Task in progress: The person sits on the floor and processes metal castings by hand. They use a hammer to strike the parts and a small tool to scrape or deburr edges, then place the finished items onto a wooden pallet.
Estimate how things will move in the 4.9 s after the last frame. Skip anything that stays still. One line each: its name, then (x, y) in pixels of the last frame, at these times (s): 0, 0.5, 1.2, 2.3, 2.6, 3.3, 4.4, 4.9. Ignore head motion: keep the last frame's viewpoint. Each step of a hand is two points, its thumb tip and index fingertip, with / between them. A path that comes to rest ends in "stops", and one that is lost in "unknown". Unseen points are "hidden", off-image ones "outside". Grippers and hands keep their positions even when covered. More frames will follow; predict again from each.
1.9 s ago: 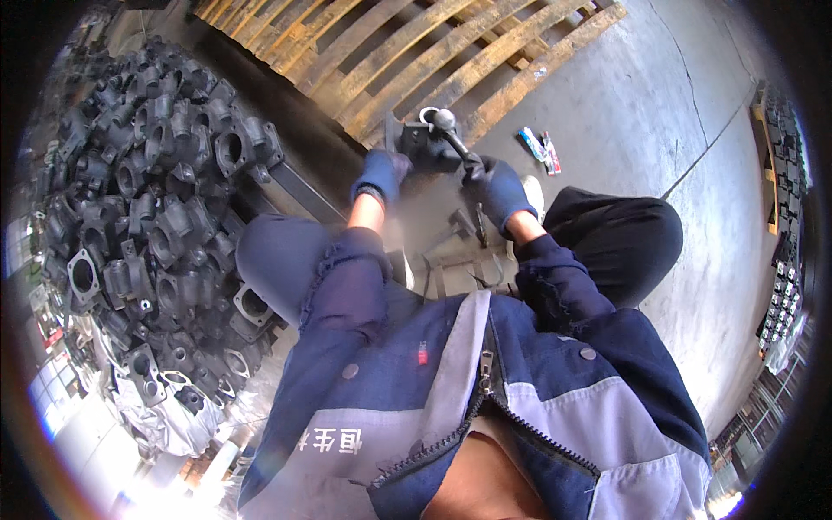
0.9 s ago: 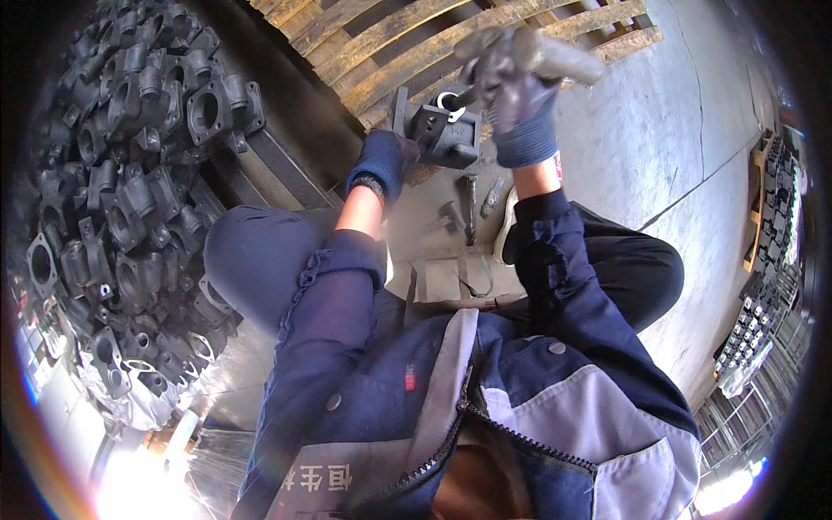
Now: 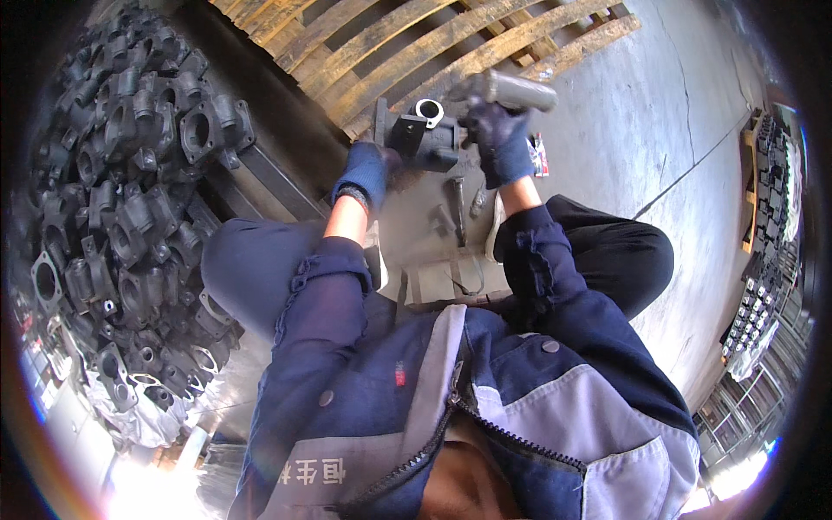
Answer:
dark gray flanged metal casting: (419, 136) (401, 158) (349, 203) (381, 184) (382, 102) outside stops
steel hammer: (498, 100) (485, 168) (473, 176) stops
dark gray flanged metal casting: (216, 309) (216, 309) (216, 309) (216, 309) (216, 309) (216, 309) (225, 287) (233, 287)
left hand: (391, 155)/(385, 142) (385, 180)/(382, 163) (338, 218)/(337, 197) (378, 225)/(371, 210) (372, 162)/(328, 120) (397, 175)/(345, 117) (245, 287)/(245, 286) (239, 278)/(240, 274)
right hand: (465, 101)/(469, 87) (489, 162)/(491, 174) (431, 155)/(407, 177) (417, 160)/(413, 147) (386, 68)/(388, 57) (367, 54)/(376, 58) (609, 95)/(612, 110) (595, 102)/(598, 116)

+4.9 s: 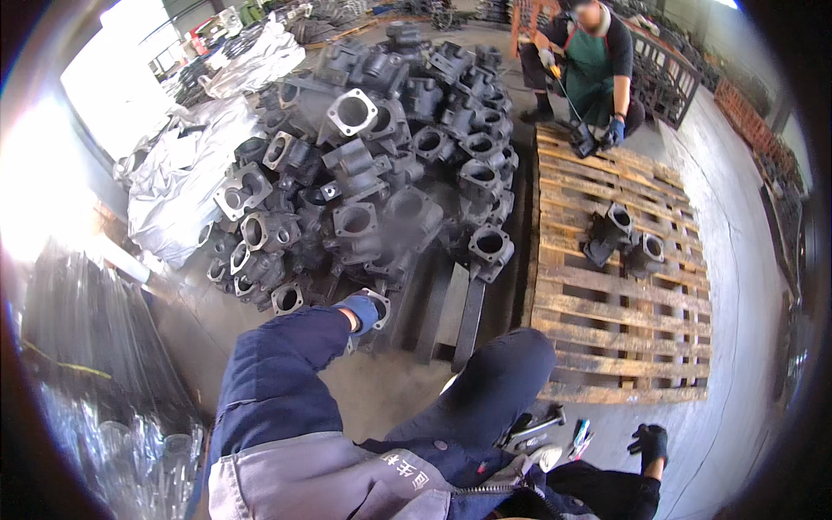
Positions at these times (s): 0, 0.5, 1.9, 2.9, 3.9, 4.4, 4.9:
dark gray flanged metal casting: (369, 312) (479, 330) (535, 362) (548, 367) stops
small flat metal scraper: (549, 439) (549, 439) (549, 439) (549, 439) (549, 439) (574, 404) (604, 409)
left hand: (373, 314)/(373, 313) (472, 328)/(477, 323) (522, 328)/(511, 329) (559, 336)/(548, 336) stops
right hand: (642, 424)/(638, 434) (636, 367)/(633, 377) (557, 378)/(552, 380) (549, 450)/(545, 453) (553, 434)/(548, 432) (573, 405)/(567, 406) (597, 414)/(602, 410)

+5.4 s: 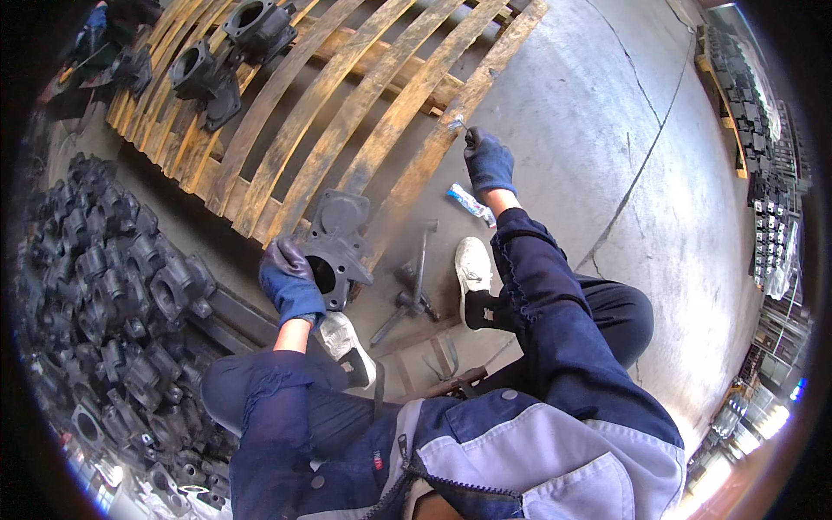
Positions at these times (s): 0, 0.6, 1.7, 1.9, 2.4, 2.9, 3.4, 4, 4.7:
small flat metal scraper: (465, 130) (445, 139) (335, 226) (340, 228) (343, 224) (357, 216) (340, 219) (345, 218) (356, 198)
right hand: (471, 145)/(470, 139) (454, 147)/(447, 147) (377, 220)/(368, 214) (379, 219)/(374, 216) (386, 223)/(373, 208) (392, 217)/(374, 203) (379, 218)/(376, 215) (380, 215)/(370, 204) (382, 197)/(380, 187)

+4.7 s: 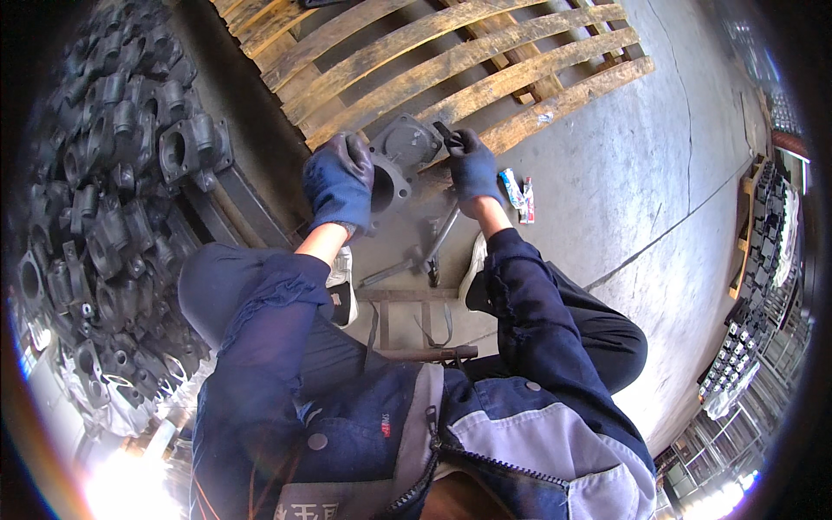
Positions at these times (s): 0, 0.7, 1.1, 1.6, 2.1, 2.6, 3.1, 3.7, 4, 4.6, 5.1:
dark gray flanged metal casting: (393, 164) (393, 164) (391, 165) (392, 164) (392, 164) (390, 165) (392, 167) (379, 173) (375, 177) (385, 184) (387, 226)
small flat metal scraper: (446, 134) (425, 143) (429, 156) (441, 134) (418, 152) (417, 158) (448, 152) (494, 120) (483, 115) (485, 123) (485, 123)
left hand: (358, 136)/(352, 148) (360, 137)/(353, 147) (359, 137)/(351, 148) (359, 135)/(350, 147) (359, 137)/(353, 148) (358, 138)/(350, 148) (357, 136)/(351, 144) (349, 129)/(339, 128) (352, 132)/(345, 130) (354, 154)/(339, 158) (343, 172)/(322, 186)
right hand: (448, 147)/(448, 138) (441, 162)/(434, 155) (447, 173)/(441, 162) (447, 150)/(449, 141) (444, 167)/(434, 156) (441, 172)/(433, 161) (464, 170)/(451, 156) (495, 128)/(495, 121) (486, 128)/(501, 116) (413, 205)/(399, 201) (415, 235)/(391, 246)

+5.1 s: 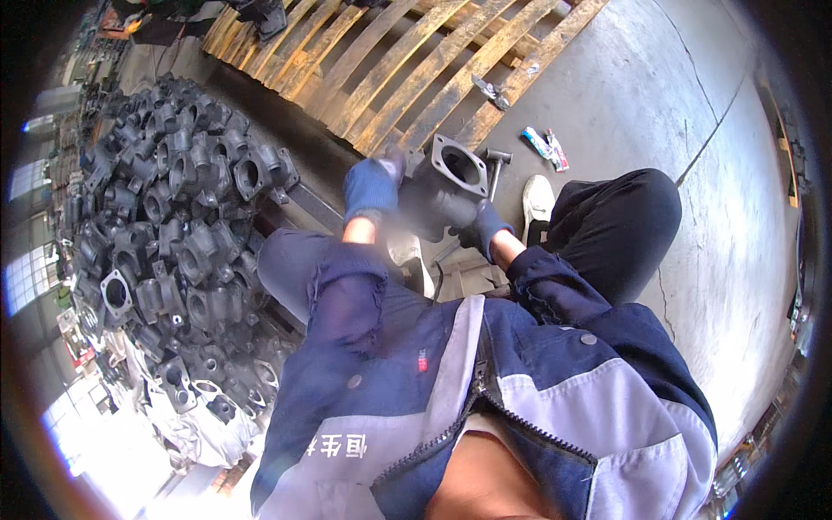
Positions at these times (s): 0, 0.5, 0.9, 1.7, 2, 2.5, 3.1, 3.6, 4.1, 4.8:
dark gray flanged metal casting: (439, 188) (461, 211) (458, 203) (352, 121) (335, 141) (337, 137) (354, 110) (407, 66) (425, 64) (398, 50)
left hand: (391, 150)/(380, 169) (426, 199)/(419, 216) (425, 195)/(420, 211) (287, 117)/(300, 130) (268, 156)/(265, 158) (271, 141)/(264, 152) (277, 121)/(284, 126) (337, 84)/(332, 74) (294, 59)/(370, 55) (289, 81)/(339, 75)
right hand: (466, 196)/(450, 211) (488, 193)/(481, 198) (491, 190)/(485, 198) (397, 103)/(387, 122) (379, 121)/(369, 141) (377, 117)/(361, 139) (400, 92)/(390, 106) (456, 35)/(447, 43) (482, 89)/(477, 60) (487, 20)/(456, 44)

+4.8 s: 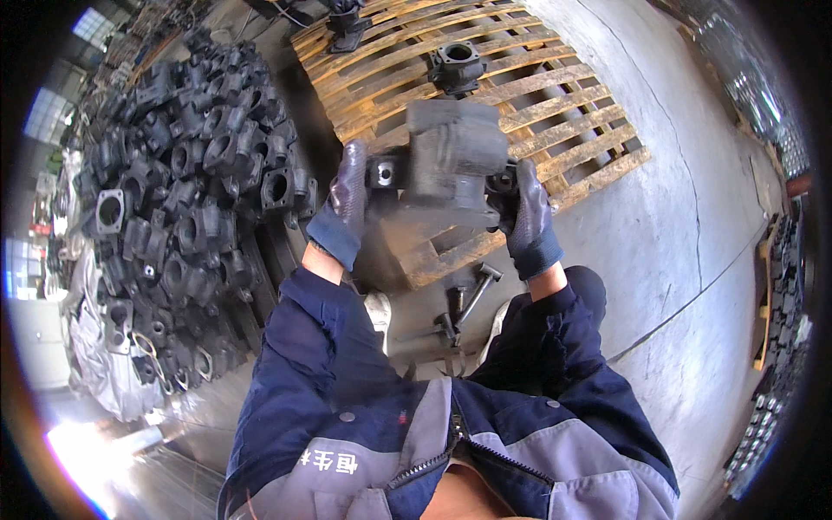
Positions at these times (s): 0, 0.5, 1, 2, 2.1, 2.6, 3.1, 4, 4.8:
dark gray flanged metal casting: (449, 162) (400, 167) (392, 178) (406, 179) (411, 180) (434, 204) (439, 250) (435, 241) (435, 248)
left hand: (349, 139)/(390, 153) (341, 155)/(373, 147) (376, 167)/(397, 160) (388, 175)/(394, 160) (384, 176)/(391, 158) (379, 158)/(403, 180) (405, 191)/(408, 214) (445, 260)/(442, 241) (406, 264)/(404, 257)
right hand: (529, 166)/(494, 172) (438, 212)/(458, 155) (415, 228)/(445, 174) (443, 222)/(455, 186) (450, 218)/(457, 187) (487, 219)/(472, 212) (479, 237)/(483, 254) (601, 187)/(603, 189) (560, 210)/(563, 207)

